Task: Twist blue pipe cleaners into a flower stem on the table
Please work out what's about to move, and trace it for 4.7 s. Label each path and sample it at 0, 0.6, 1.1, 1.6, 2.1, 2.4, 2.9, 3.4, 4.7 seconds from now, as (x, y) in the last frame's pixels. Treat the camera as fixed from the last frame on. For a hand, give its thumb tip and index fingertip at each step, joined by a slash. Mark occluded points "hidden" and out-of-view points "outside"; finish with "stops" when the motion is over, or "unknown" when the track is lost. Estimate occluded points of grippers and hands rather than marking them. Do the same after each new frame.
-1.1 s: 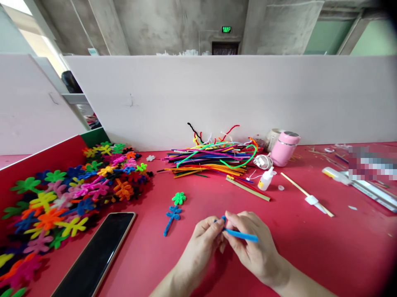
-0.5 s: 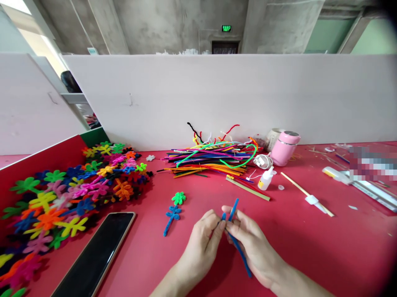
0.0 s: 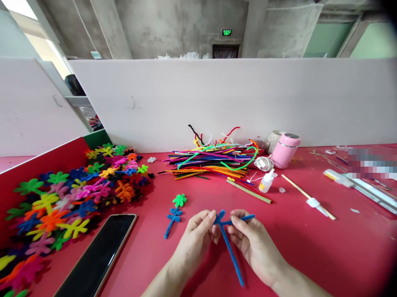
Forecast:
blue pipe cleaner flower: (221, 224) (219, 217) (229, 232) (229, 232) (218, 222) (217, 223) (218, 224) (218, 224) (226, 224)
left hand: (214, 213)/(217, 225) (219, 221)/(221, 222) (236, 234)/(234, 242) (238, 238)/(235, 248) (224, 222)/(224, 223) (215, 216)/(215, 226) (210, 210)/(213, 224) (214, 216)/(213, 230) (226, 224)/(226, 234)
right hand: (234, 218)/(234, 214) (243, 210)/(240, 208) (233, 219)/(230, 210) (232, 218)/(230, 210) (231, 225)/(227, 214) (231, 223)/(228, 211) (233, 222)/(230, 207) (235, 227)/(228, 210) (230, 227)/(228, 205)

